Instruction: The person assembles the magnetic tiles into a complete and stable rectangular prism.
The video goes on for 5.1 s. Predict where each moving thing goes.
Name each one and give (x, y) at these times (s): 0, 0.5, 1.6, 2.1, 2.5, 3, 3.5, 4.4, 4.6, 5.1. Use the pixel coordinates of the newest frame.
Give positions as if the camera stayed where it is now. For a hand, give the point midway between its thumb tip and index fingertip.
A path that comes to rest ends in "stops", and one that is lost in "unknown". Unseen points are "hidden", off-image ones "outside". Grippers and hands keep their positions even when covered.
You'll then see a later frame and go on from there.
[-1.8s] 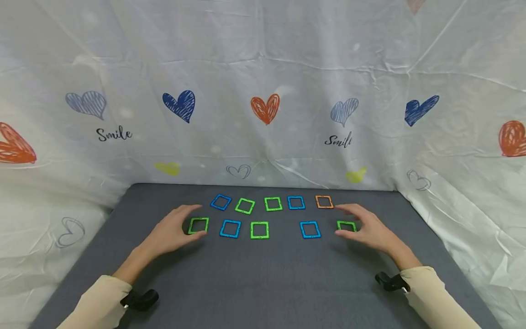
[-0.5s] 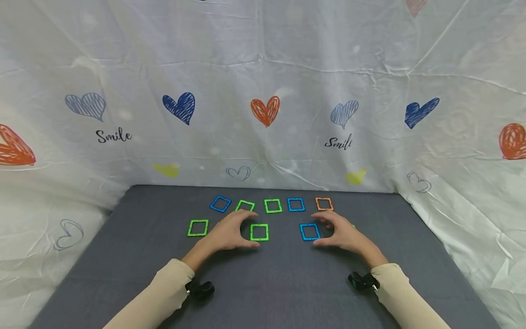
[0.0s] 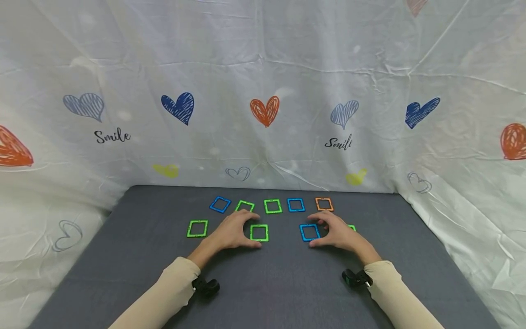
green square magnetic tile: (259, 233) (259, 233) (257, 228) (262, 230) (267, 231) stops
blue square magnetic tile: (310, 232) (310, 233) (311, 230) (309, 230) (303, 232) (294, 231) (291, 233) stops
left hand: (259, 231) (258, 233) (256, 229) (261, 231) (267, 232) stops
right hand: (307, 231) (308, 232) (309, 231) (307, 232) (301, 233) (292, 232) (288, 233) stops

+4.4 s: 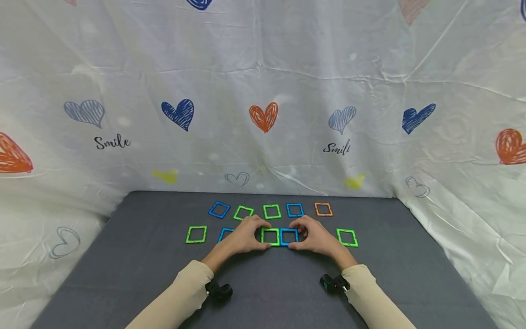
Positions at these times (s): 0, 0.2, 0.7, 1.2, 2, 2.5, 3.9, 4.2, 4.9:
left hand: (270, 237) (270, 237) (270, 237) (253, 234) (222, 237) (222, 238) (226, 238) (225, 236) (229, 231)

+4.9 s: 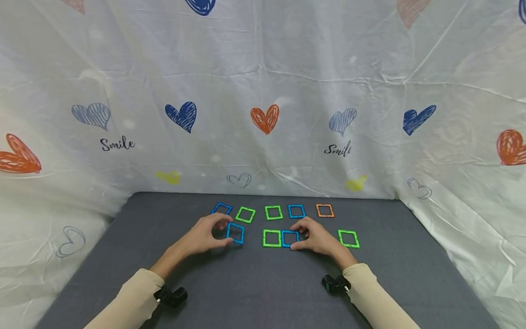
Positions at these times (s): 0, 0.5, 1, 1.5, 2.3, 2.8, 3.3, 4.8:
blue square magnetic tile: (235, 234) (241, 231) (245, 233) (251, 236) (257, 235) (258, 235) stops
left hand: (231, 231) (237, 229) (242, 230) (248, 231) (256, 232) (258, 232) (261, 231) (263, 229)
right hand: (289, 239) (290, 239) (289, 239) (289, 239) (289, 239) (289, 239) (289, 239) (321, 234)

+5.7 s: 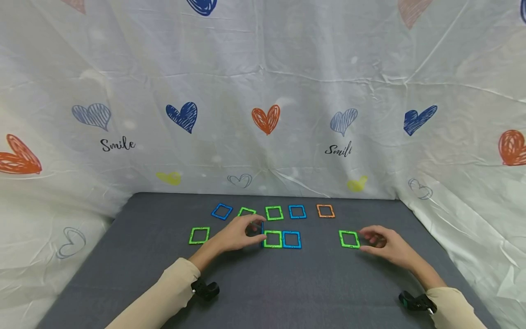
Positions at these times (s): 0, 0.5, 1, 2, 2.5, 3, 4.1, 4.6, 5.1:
green square magnetic tile: (349, 239) (349, 239) (350, 240) (350, 240) (346, 235) (335, 233) (316, 232) (309, 235) (295, 242)
right hand: (359, 242) (356, 244) (352, 245) (353, 246) (349, 242) (339, 240) (321, 238) (312, 238) (302, 239)

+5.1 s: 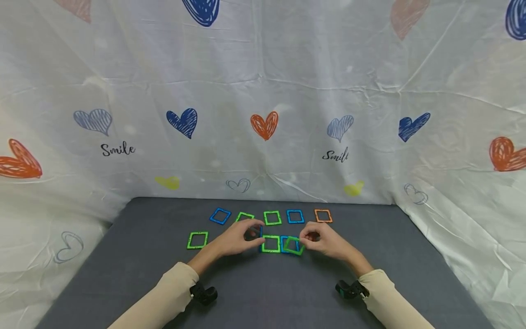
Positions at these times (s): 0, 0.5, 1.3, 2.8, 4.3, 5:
green square magnetic tile: (293, 246) (288, 245) (285, 246) (272, 247) stops
right hand: (300, 243) (294, 242) (290, 242) (275, 244) (274, 245) (287, 240)

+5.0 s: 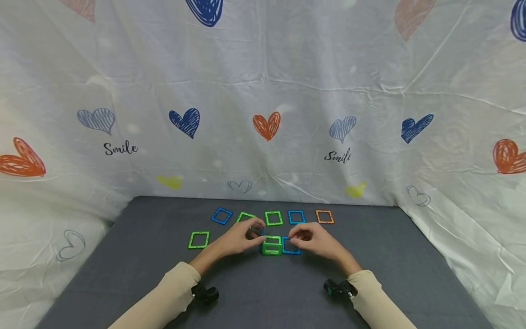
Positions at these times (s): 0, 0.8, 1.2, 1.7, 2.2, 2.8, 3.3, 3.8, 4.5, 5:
right hand: (289, 241) (308, 235) (318, 229) (326, 223) (328, 221) (326, 223) (327, 225) (328, 226) (329, 227) (327, 233)

